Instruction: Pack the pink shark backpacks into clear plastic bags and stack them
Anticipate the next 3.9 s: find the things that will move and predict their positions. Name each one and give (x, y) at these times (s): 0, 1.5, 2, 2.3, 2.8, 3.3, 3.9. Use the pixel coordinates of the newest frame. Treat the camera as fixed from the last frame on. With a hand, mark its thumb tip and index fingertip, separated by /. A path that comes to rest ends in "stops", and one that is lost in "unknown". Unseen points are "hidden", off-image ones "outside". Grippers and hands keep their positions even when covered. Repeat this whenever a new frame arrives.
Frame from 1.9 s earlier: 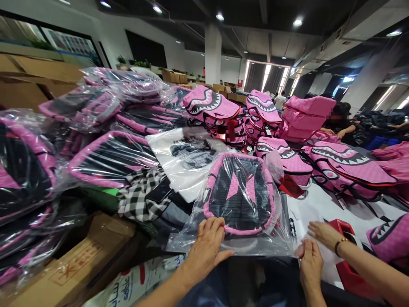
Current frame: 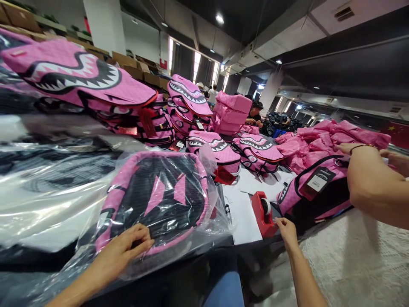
pink shark backpack in clear plastic bag: (160, 203) (170, 199) (178, 200) (178, 200) (165, 203) (172, 202) (173, 200)
left hand: (158, 239)/(141, 253) (124, 252)/(121, 254) (120, 247)/(116, 252) (118, 248)/(111, 255) (115, 246)/(119, 245) (116, 250)/(112, 258) (119, 247)/(113, 257)
right hand: (276, 218)/(278, 225) (180, 247)/(190, 225) unknown

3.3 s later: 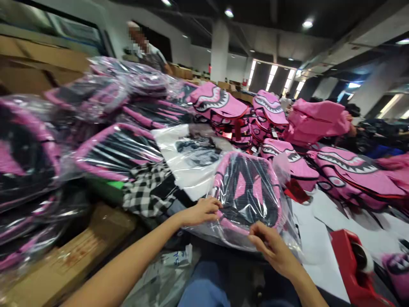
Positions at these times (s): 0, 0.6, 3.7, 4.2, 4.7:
pink shark backpack in clear plastic bag: (248, 198) (247, 196) hidden (17, 141) (17, 141)
pink shark backpack: (289, 162) (289, 162) (289, 184) (240, 210) (240, 203)
left hand: (218, 217)/(215, 221) (218, 216)/(215, 220) (244, 199)/(254, 198) (210, 201)/(208, 192) (218, 162)/(214, 164)
right hand: (248, 237)/(253, 245) (230, 222)/(225, 214) unknown

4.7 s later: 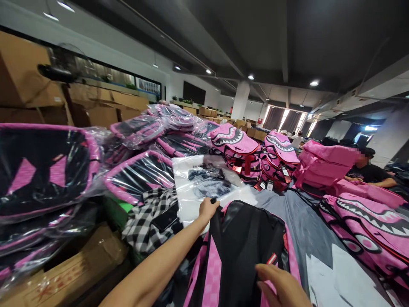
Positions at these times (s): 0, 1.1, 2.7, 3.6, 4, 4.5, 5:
pink shark backpack: (243, 256) (254, 251) (245, 258) (245, 292) (247, 294) (254, 275) (260, 259)
left hand: (225, 199)/(220, 200) (253, 212)/(248, 205) (242, 267)/(247, 257) (235, 247)/(243, 239) (255, 226)/(253, 221) (271, 254)/(265, 227) (273, 254)/(273, 232)
right hand: (260, 274)/(259, 265) (277, 236)/(278, 241) (266, 220)/(270, 210) (277, 271)/(272, 253) (273, 239)/(273, 231) (283, 236)/(279, 225) (271, 224)/(269, 218)

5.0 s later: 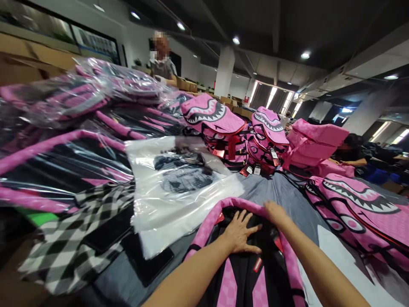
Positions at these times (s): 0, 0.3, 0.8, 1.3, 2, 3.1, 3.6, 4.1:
pink shark backpack: (246, 256) (235, 249) (243, 262) (246, 259) (245, 275) (245, 259) hidden hidden
right hand: (259, 214)/(257, 207) (228, 208)/(224, 200) (228, 205)/(225, 201) (247, 219)/(243, 207) (259, 248)/(254, 234) (254, 240)/(247, 235) (182, 224)/(184, 218) (210, 172)/(214, 180)

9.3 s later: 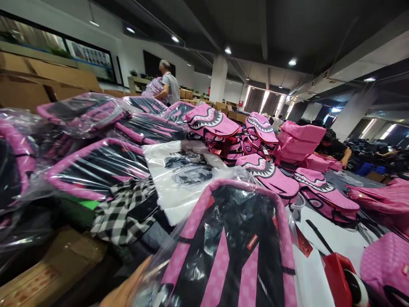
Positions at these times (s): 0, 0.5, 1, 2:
pink shark backpack: (233, 247) (230, 241) (227, 234) (221, 218)
clear plastic bag: (227, 239) (227, 242) (226, 246) (212, 234)

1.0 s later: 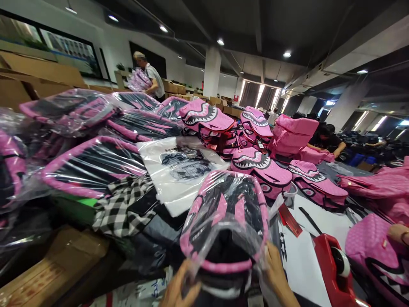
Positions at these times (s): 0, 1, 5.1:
clear plastic bag: (225, 232) (211, 223) (229, 262)
left hand: (201, 263)/(198, 245) (230, 286)/(231, 284) outside/(144, 306)
right hand: (257, 249)/(253, 246) (255, 299)/(247, 285) outside

